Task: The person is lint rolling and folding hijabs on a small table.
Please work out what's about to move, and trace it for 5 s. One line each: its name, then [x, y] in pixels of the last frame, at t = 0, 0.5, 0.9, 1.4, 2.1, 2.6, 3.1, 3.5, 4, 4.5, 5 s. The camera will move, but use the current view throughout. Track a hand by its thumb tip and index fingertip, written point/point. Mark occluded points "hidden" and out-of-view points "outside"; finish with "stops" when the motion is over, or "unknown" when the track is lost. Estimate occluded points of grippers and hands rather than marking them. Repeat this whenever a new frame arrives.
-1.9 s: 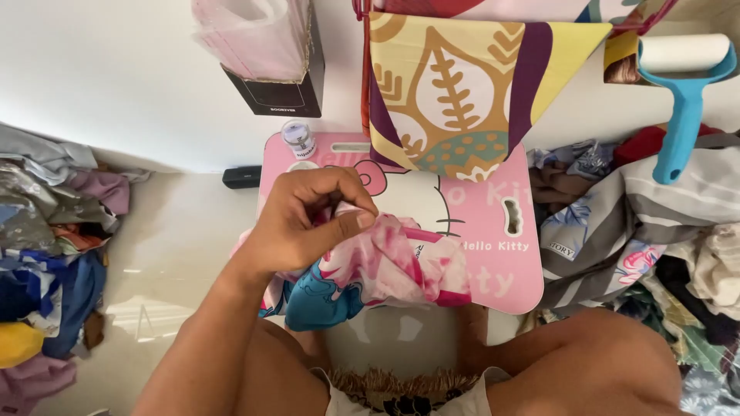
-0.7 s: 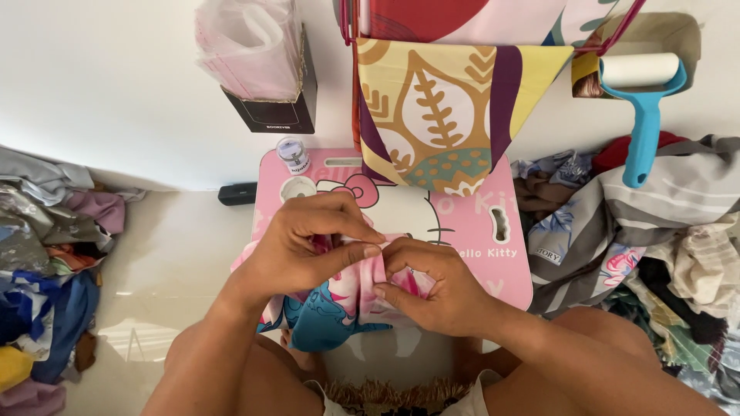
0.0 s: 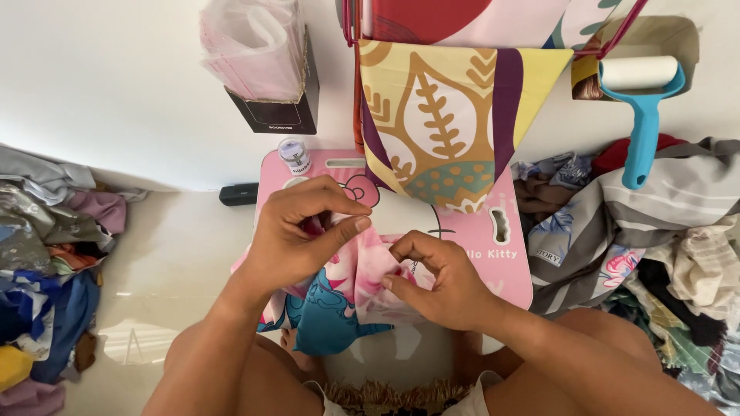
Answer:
pink and teal patterned hijab: [350, 283] [350, 285] [347, 286] [348, 279] [345, 283] [343, 276] [341, 269] [341, 266] [341, 266] [341, 265] [344, 260]
left hand: [365, 223]/[365, 214] [374, 223]/[380, 218] [365, 230]/[370, 223] [346, 222]/[350, 215] [345, 225]/[346, 218] [311, 215]/[314, 207] [285, 188]/[286, 182] [278, 181]/[277, 173] [276, 178]/[275, 172] [280, 180]/[279, 172] [269, 173]/[268, 167]
right hand: [388, 281]/[389, 273] [389, 281]/[393, 284] [390, 269]/[395, 274] [408, 246]/[399, 245] [394, 272]/[392, 271] [412, 242]/[396, 242] [421, 227]/[408, 225] [411, 233]/[412, 228] [420, 230]/[416, 226] [410, 221]/[413, 230] [425, 215]/[422, 206]

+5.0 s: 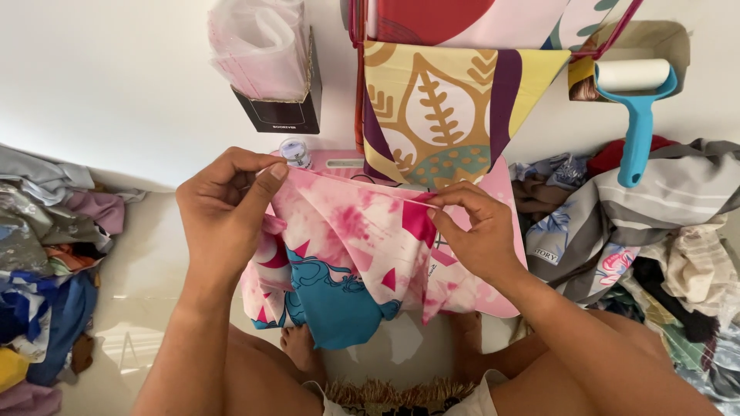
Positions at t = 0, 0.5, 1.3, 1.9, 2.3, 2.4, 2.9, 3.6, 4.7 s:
pink and teal patterned hijab: [350, 254] [351, 252] [349, 251] [355, 252] [365, 289] [367, 294] [367, 291] [368, 289] [363, 296]
left hand: [280, 168]/[280, 163] [276, 168]/[276, 164] [267, 166]/[269, 162] [261, 167]/[263, 162] [381, 240]/[396, 194] [396, 250]/[414, 212] [388, 240]/[393, 234] [384, 237]/[386, 229] [389, 242]/[389, 237]
right hand: [428, 211]/[426, 203] [434, 209]/[425, 204] [440, 208]/[431, 202] [442, 210]/[437, 205] [419, 238]/[414, 233] [414, 241]/[411, 234] [418, 261]/[417, 244] [418, 249]/[420, 242] [397, 255]/[403, 249]

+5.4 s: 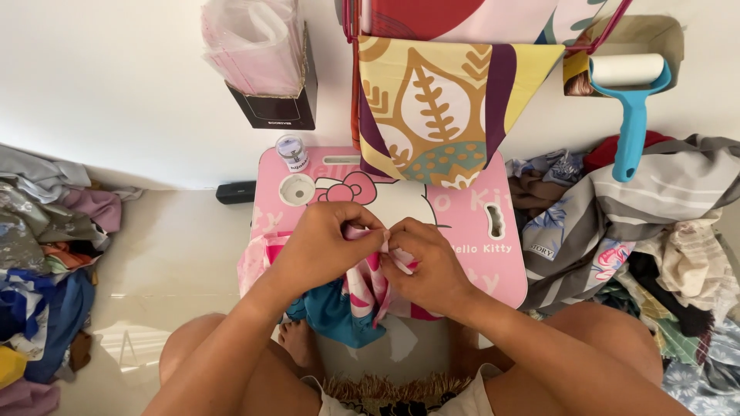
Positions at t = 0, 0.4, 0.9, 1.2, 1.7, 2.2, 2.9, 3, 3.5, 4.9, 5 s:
pink and teal patterned hijab: [353, 292] [342, 281] [339, 288] [342, 289] [344, 289] [336, 274] [327, 267] [325, 266] [315, 259] [329, 245] [331, 245]
left hand: [379, 238]/[379, 235] [347, 222]/[353, 217] [361, 231]/[365, 226] [370, 233]/[373, 229] [369, 239]/[372, 235] [325, 204]/[328, 198] [301, 190]/[302, 186] [295, 187]/[296, 185] [261, 170]/[263, 175] [239, 160]/[240, 164] [244, 161]/[244, 165]
right hand: [380, 257]/[386, 258] [385, 258]/[386, 258] [376, 253]/[380, 244] [381, 248]/[383, 235] [379, 244]/[389, 236] [393, 251]/[404, 252] [388, 255]/[405, 256] [389, 252]/[403, 255] [402, 239]/[400, 240] [449, 190]/[454, 177] [455, 187]/[461, 175]

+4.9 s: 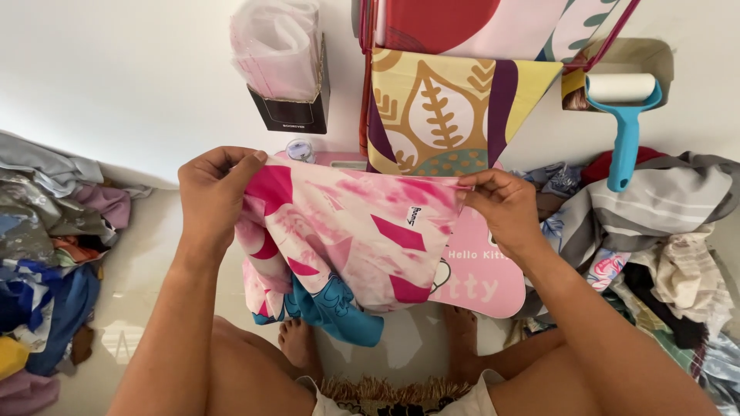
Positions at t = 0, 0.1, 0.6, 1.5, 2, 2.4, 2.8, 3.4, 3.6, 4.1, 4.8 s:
pink and teal patterned hijab: [341, 243] [344, 242] [358, 245] [365, 232] [363, 236] [365, 239] [366, 241] [378, 250] [376, 237] [378, 235] [376, 242]
left hand: [262, 158]/[262, 162] [266, 160]/[266, 163] [283, 170]/[282, 168] [300, 150]/[300, 151] [306, 160]/[307, 158] [310, 166]/[314, 164] [307, 168]/[312, 168] [365, 212]/[369, 210] [325, 168]/[323, 169] [319, 165]/[321, 167] [324, 145]/[334, 149]
right hand: [456, 195]/[462, 183] [462, 193]/[468, 181] [491, 180]/[503, 162] [487, 175]/[477, 169] [485, 173]/[484, 159] [491, 173]/[487, 160] [490, 161]/[490, 154] [514, 152]/[514, 144] [513, 159]/[512, 149] [500, 162]/[502, 154] [482, 175]/[473, 168]

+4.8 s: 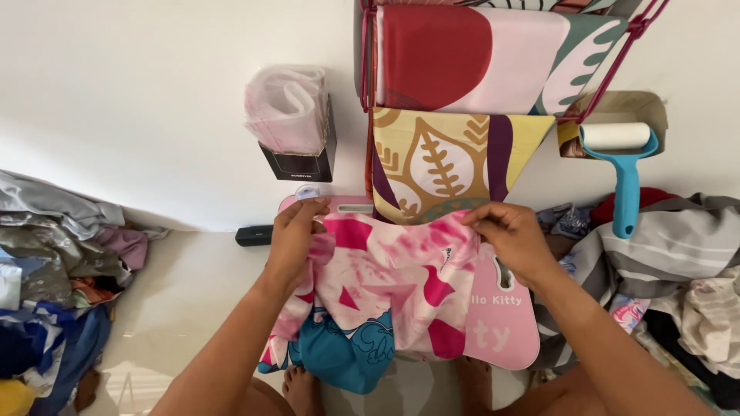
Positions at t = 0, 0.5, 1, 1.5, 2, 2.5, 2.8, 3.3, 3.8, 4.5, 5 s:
pink and teal patterned hijab: [370, 295] [368, 310] [337, 303] [330, 304] [331, 304] [335, 303] [332, 302] [332, 302] [356, 317] [439, 291] [419, 299]
left hand: [318, 201]/[328, 203] [352, 236]/[366, 223] [387, 261]/[383, 234] [389, 272]/[392, 239] [391, 274]/[397, 250] [405, 275]/[407, 264] [405, 269]/[405, 267] [404, 274]/[406, 268] [392, 289]/[384, 282] [299, 297]/[284, 289] [269, 258]/[240, 289]
right hand: [473, 226]/[464, 220] [391, 270]/[391, 288] [398, 269]/[399, 276] [407, 271]/[404, 269] [406, 277]/[405, 271] [415, 271]/[418, 269] [409, 282]/[416, 270] [411, 276]/[415, 270] [428, 260]/[430, 259] [633, 192]/[640, 191] [598, 198]/[602, 198]

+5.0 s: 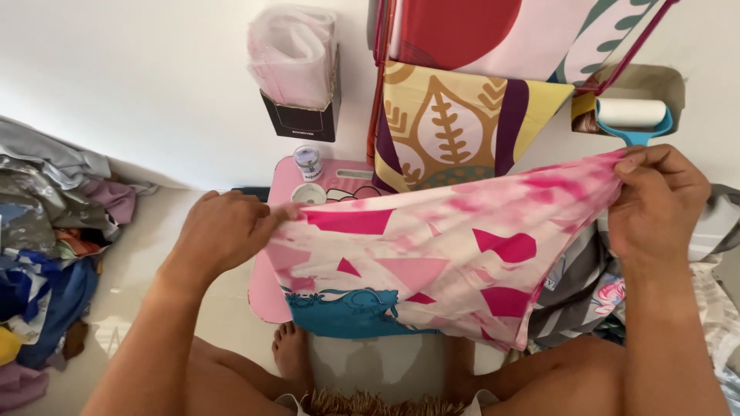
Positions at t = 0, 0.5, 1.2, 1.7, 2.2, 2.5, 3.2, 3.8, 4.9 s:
pink and teal patterned hijab: [434, 260] [409, 271] [401, 256] [395, 265] [386, 280] [380, 280] [374, 284] [373, 275] [302, 259]
left hand: [283, 208]/[250, 237] [243, 238]/[239, 236] [217, 212]/[211, 219] [246, 204]/[234, 187] [420, 242]/[422, 223] [420, 233]/[417, 223] [415, 231]/[417, 220] [380, 197]/[382, 189] [153, 128]/[153, 130]
right hand: [628, 171]/[632, 170] [587, 219]/[592, 209] [579, 189]/[585, 181] [528, 192]/[527, 184] [430, 225]/[430, 223] [429, 224]/[424, 224] [420, 232]/[423, 228] [408, 264]/[415, 263] [409, 310]/[416, 308]

